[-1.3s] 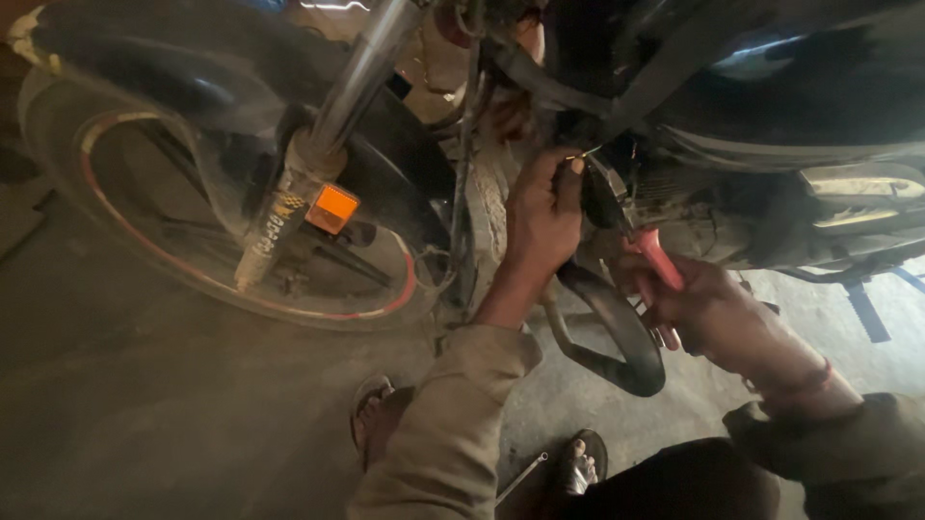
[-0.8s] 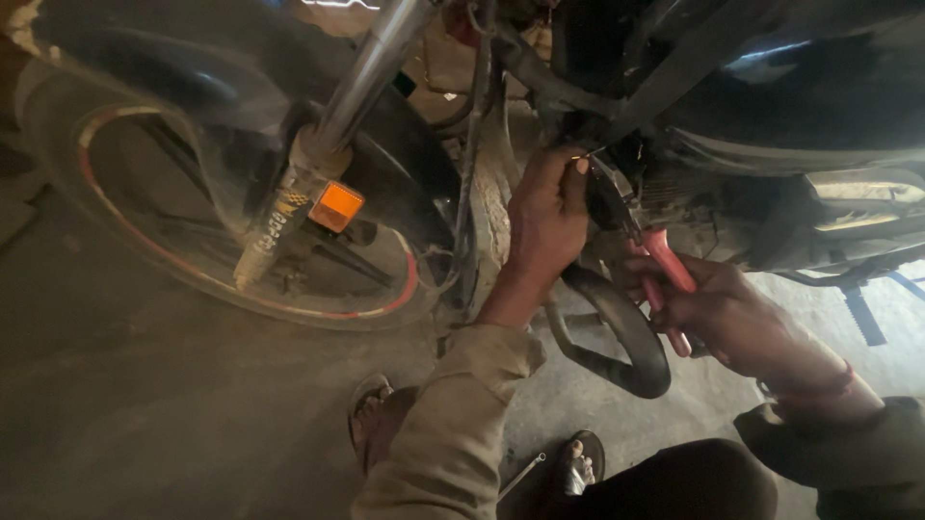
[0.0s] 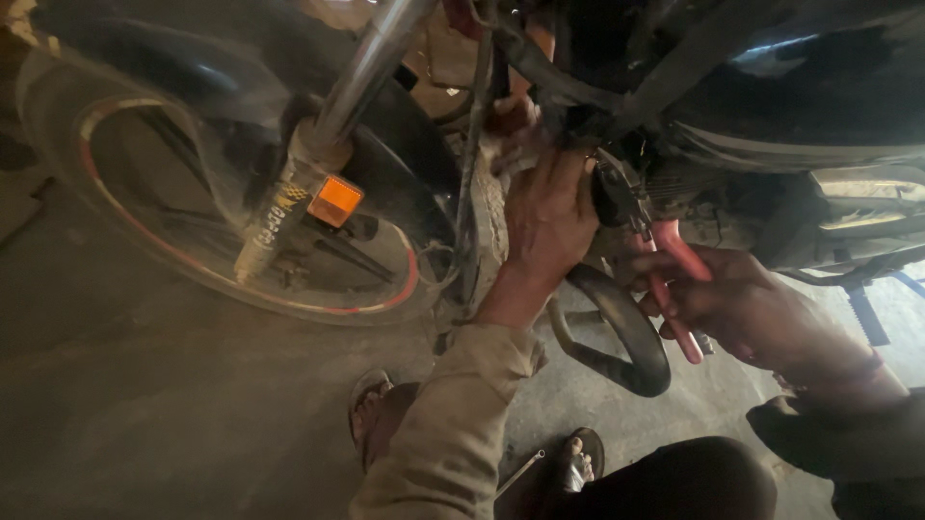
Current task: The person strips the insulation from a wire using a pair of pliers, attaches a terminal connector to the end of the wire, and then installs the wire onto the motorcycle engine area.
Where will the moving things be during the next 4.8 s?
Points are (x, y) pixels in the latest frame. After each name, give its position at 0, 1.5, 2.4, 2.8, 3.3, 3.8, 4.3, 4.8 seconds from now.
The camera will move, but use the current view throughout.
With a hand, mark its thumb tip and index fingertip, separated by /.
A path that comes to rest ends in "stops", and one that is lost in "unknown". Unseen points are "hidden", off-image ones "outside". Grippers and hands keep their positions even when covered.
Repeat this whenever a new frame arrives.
red-handled pliers: (655, 234) (635, 237) (649, 235) (634, 231) (627, 234) (644, 230) (640, 237) (638, 235)
right hand: (676, 302)/(639, 279) (612, 299)/(617, 247) (659, 298)/(634, 269) (626, 279)/(612, 252) (618, 287)/(610, 256) (648, 274)/(623, 247) (637, 288)/(623, 253) (628, 286)/(620, 244)

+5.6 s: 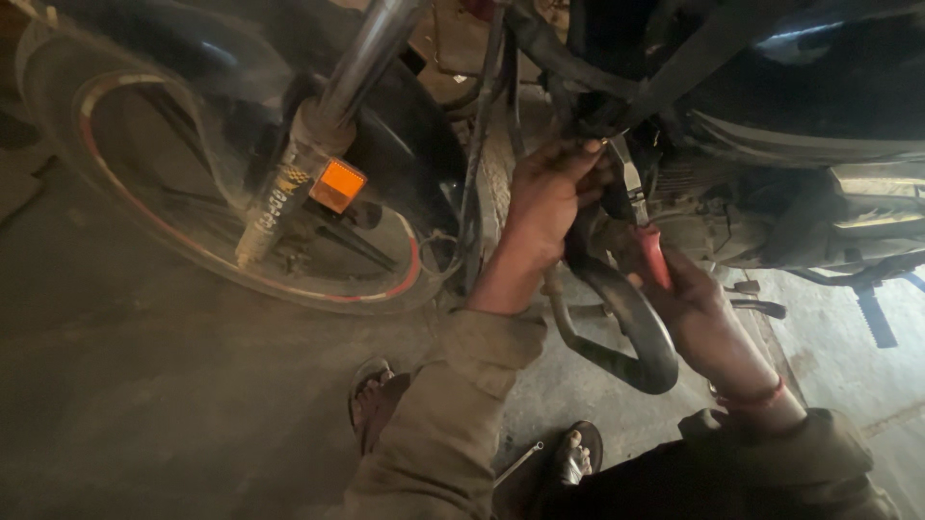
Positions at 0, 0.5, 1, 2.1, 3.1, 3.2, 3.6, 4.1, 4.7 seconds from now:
red-handled pliers: (643, 227) (647, 226) (649, 226) (648, 228) (640, 221) (645, 218) (650, 213) (646, 198) (660, 228)
thin wire with brass terminal: (604, 140) (611, 139) (612, 139) (609, 142) (602, 145) (608, 135) (608, 125) (606, 109) (612, 144)
left hand: (595, 145)/(600, 144) (599, 144)/(604, 146) (601, 146)/(606, 146) (600, 149)/(609, 144) (667, 236)/(653, 230) (671, 250)/(655, 233) (683, 254)/(643, 225) (684, 233)/(642, 213) (606, 159)/(601, 143)
right hand: (637, 278)/(629, 252) (628, 291)/(626, 239) (636, 286)/(629, 237) (624, 289)/(638, 240) (601, 293)/(616, 276) (600, 295)/(611, 269) (609, 290)/(611, 261) (610, 271)/(610, 243) (653, 285)/(646, 275)

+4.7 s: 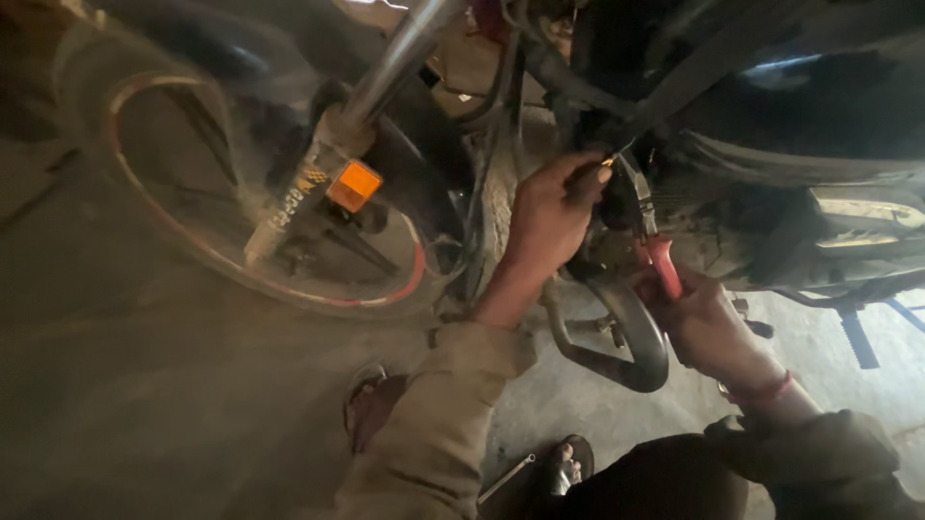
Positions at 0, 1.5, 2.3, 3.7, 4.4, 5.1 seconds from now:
right hand: (646, 296)/(639, 287) (625, 300)/(621, 257) (611, 290)/(626, 281) (666, 316)/(638, 259) (647, 303)/(636, 274) (645, 294)/(632, 251)

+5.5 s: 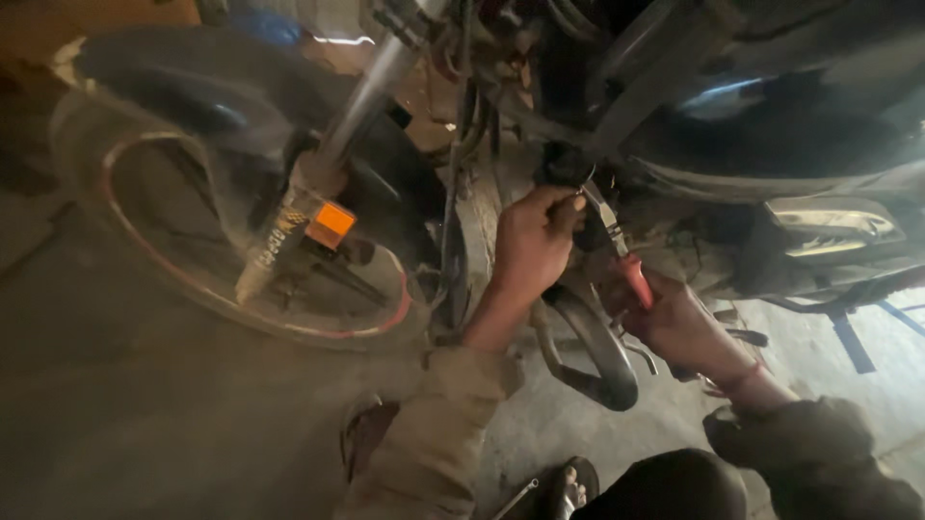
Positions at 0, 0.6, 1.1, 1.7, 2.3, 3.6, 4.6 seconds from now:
red-handled pliers: (626, 260) (630, 260) (623, 259) (624, 258) (634, 270) (644, 255) (647, 252)
right hand: (624, 310)/(609, 271) (629, 314)/(611, 273) (614, 312)/(603, 283) (626, 308)/(611, 281) (636, 327)/(619, 284) (660, 310)/(642, 284) (661, 307)/(649, 283)

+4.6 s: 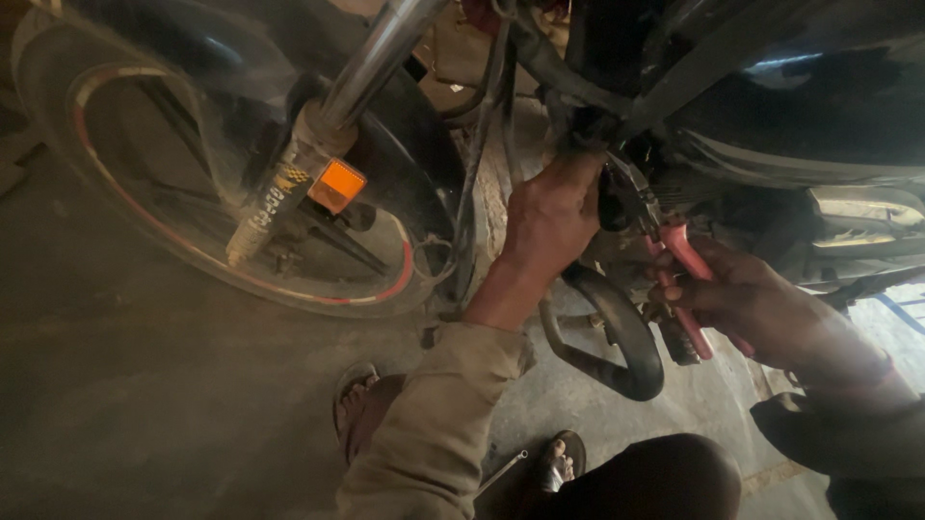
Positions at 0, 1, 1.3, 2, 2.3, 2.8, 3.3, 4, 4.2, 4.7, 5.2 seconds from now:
red-handled pliers: (665, 234) (662, 241) (656, 242) (645, 244) (644, 246) (636, 253) (624, 252) (623, 249) (625, 248) (631, 250) (623, 251)
thin wire with brass terminal: (607, 152) (606, 155) (604, 155) (607, 156) (594, 160) (575, 164) (558, 169) (575, 166) (579, 166) (585, 166) (582, 159)
left hand: (593, 175)/(602, 153) (593, 174)/(602, 150) (588, 181)/(601, 151) (589, 190)/(601, 151) (584, 193)/(601, 152) (572, 192)/(587, 167) (557, 176)/(552, 164) (570, 177)/(572, 173) (573, 178)/(575, 169) (584, 180)/(581, 168) (567, 165)/(575, 169)
right hand: (676, 293)/(663, 266) (668, 305)/(661, 274) (644, 319)/(648, 286) (639, 317)/(660, 273) (637, 312)/(629, 261) (626, 321)/(629, 308) (628, 312)/(602, 281) (626, 312)/(601, 266) (628, 315)/(606, 254) (631, 323)/(606, 276) (608, 311)/(601, 261)

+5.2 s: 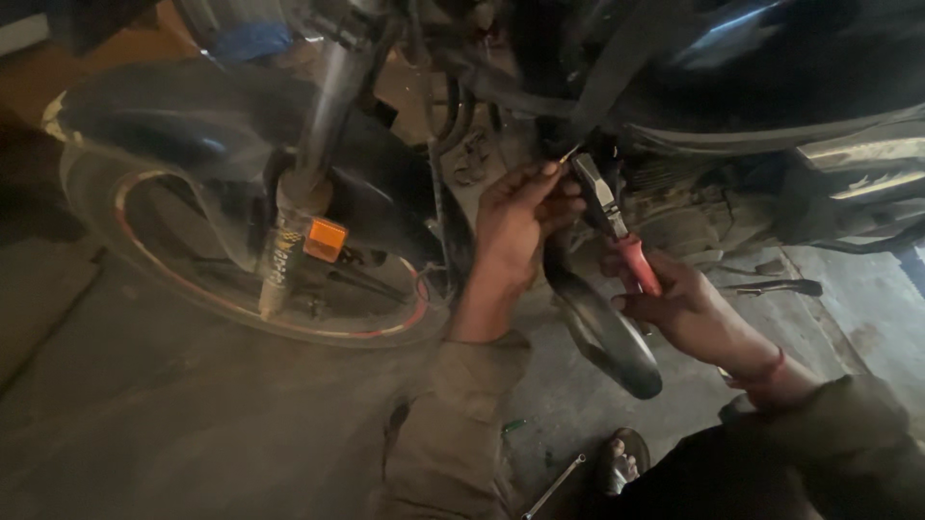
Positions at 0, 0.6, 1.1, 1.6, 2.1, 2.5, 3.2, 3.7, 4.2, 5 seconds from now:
red-handled pliers: (626, 241) (607, 235) (604, 234) (612, 238) (628, 250) (640, 349) hidden hidden (627, 461) (627, 461)
thin wire with brass terminal: (564, 159) (572, 155) (571, 157) (570, 163) (565, 170) (546, 163) (512, 144) (514, 150) stops
left hand: (549, 169)/(561, 170) (551, 165)/(568, 170) (552, 168)/(566, 171) (556, 171)/(566, 177) (552, 179)/(563, 180) (537, 178)/(543, 168) (506, 139)/(505, 143) (496, 139)/(486, 128) (510, 145)/(502, 136) (510, 150)/(511, 149)
right hand: (622, 304)/(606, 255) (603, 291)/(593, 248) (603, 289)/(593, 251) (605, 292)/(604, 275) (619, 316)/(602, 268) (595, 373)/(592, 362) (510, 429)/(513, 428) (524, 370)/(525, 369) (563, 180)/(563, 142) (537, 185)/(533, 151)

